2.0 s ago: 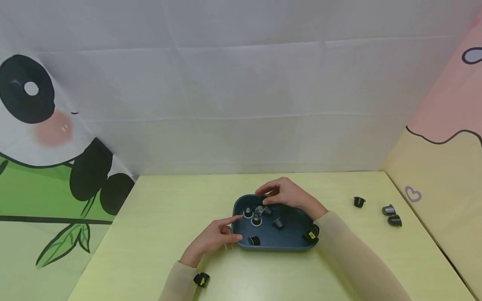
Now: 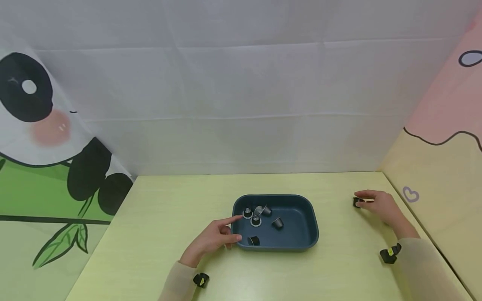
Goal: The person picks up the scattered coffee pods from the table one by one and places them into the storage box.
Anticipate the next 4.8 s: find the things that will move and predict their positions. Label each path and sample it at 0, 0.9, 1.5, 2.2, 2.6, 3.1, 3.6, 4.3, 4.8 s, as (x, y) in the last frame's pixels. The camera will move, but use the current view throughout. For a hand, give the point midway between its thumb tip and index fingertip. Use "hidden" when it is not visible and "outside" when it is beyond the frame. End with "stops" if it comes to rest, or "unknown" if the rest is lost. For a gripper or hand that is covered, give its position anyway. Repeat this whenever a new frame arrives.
black coffee pod: (357, 202) (358, 205) (358, 203) (349, 196) (337, 198) (323, 204) (308, 208) (284, 203) (271, 193)
right hand: (346, 198) (346, 205) (346, 201) (338, 195) (327, 198) (313, 204) (297, 209) (273, 203) (261, 193)

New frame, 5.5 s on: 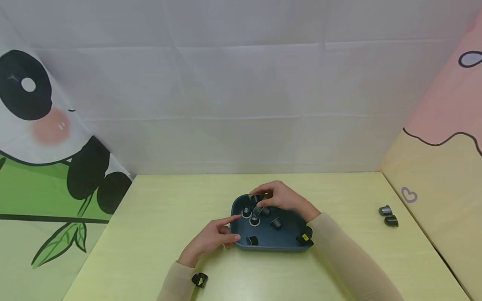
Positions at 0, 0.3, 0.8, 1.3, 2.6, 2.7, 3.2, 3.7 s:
black coffee pod: (255, 199) (254, 205) (251, 212) (251, 215) (246, 227) stops
right hand: (246, 200) (245, 205) (242, 213) (242, 214) (247, 202) (249, 200) (265, 187) (298, 188)

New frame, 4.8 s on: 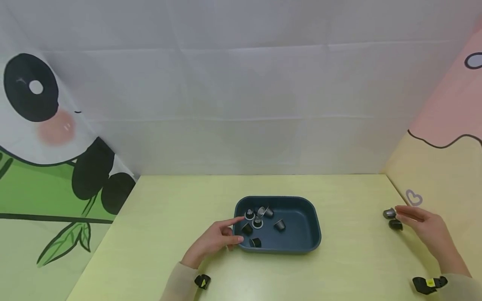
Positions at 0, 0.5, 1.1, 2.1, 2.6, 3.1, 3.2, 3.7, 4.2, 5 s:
black coffee pod: (395, 225) (394, 224) (393, 227) (392, 227) (391, 224) (384, 216) (381, 215) (359, 213) (338, 216) (313, 216)
right hand: (387, 210) (391, 217) (384, 221) (382, 222) (380, 220) (371, 215) (368, 213) (347, 212) (327, 214) (302, 215)

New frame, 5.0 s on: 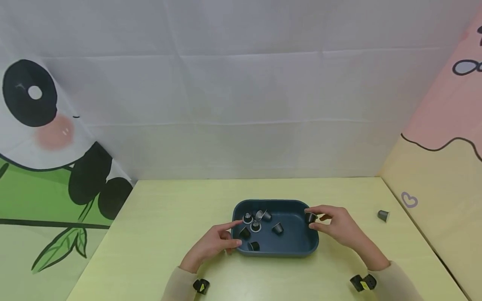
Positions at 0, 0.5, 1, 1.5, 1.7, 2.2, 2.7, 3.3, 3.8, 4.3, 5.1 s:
black coffee pod: (311, 218) (297, 215) (286, 211) (273, 204) (267, 201) (257, 199) (257, 202) (254, 210) (251, 219) (249, 225) (250, 228)
right hand: (300, 218) (288, 215) (276, 212) (264, 205) (259, 202) (248, 199) (248, 203) (247, 211) (243, 219) stops

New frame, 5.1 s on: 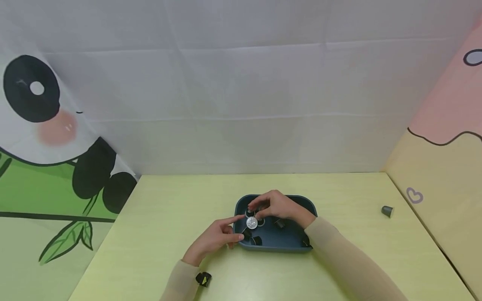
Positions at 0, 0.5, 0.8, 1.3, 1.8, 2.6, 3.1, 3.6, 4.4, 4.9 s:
gray coffee pod: (387, 211) (387, 211) (387, 211) (387, 211) (387, 211) (387, 211) (387, 211) (384, 212) (373, 211) (373, 212)
right hand: (246, 211) (251, 198) (257, 191) (280, 186) (307, 188) (355, 193) (376, 201) (377, 209) (365, 209) (362, 210)

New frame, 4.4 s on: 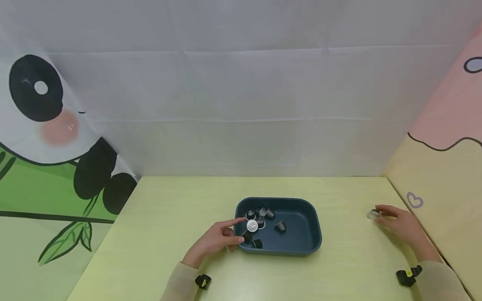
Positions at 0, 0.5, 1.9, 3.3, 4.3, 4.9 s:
gray coffee pod: (374, 215) (374, 216) (363, 210) (303, 222) (270, 192) (267, 194)
right hand: (366, 213) (363, 213) (352, 208) (291, 220) (261, 191) (257, 193)

